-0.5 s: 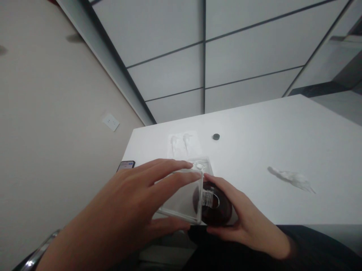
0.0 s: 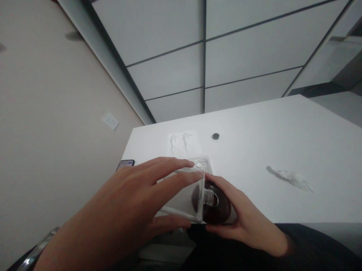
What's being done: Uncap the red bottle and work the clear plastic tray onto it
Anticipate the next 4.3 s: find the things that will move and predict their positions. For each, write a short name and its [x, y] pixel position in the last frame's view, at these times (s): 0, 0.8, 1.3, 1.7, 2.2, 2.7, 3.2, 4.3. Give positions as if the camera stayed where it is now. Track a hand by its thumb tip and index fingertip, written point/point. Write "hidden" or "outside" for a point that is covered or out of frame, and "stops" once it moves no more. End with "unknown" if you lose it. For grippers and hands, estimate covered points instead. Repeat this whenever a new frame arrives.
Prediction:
left hand: [183, 206]/[203, 175] [183, 206]/[205, 175] [180, 206]/[204, 175] [185, 210]/[203, 176] [185, 214]/[201, 175] [179, 217]/[198, 177] [180, 219]/[202, 176] [184, 214]/[209, 179]

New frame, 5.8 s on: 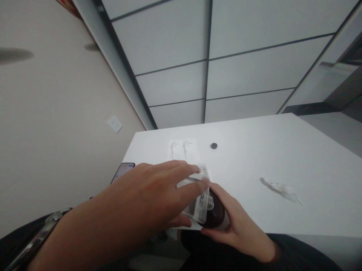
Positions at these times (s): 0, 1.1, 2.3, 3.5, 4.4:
left hand: [184, 203]/[207, 187] [182, 194]/[205, 190] [182, 204]/[209, 188] [183, 192]/[200, 193] [182, 193]/[203, 194]

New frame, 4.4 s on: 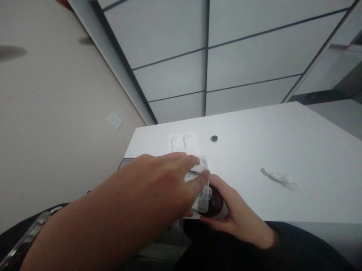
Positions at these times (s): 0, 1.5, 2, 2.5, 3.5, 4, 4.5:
clear plastic tray: [191, 188] [198, 189] [200, 187] hidden hidden hidden hidden
left hand: [179, 184]/[199, 185] [195, 197]/[206, 180] [191, 194]/[206, 187] [197, 193]/[206, 191] [202, 196]/[211, 194] [215, 203]/[216, 201] [215, 205]/[223, 205]

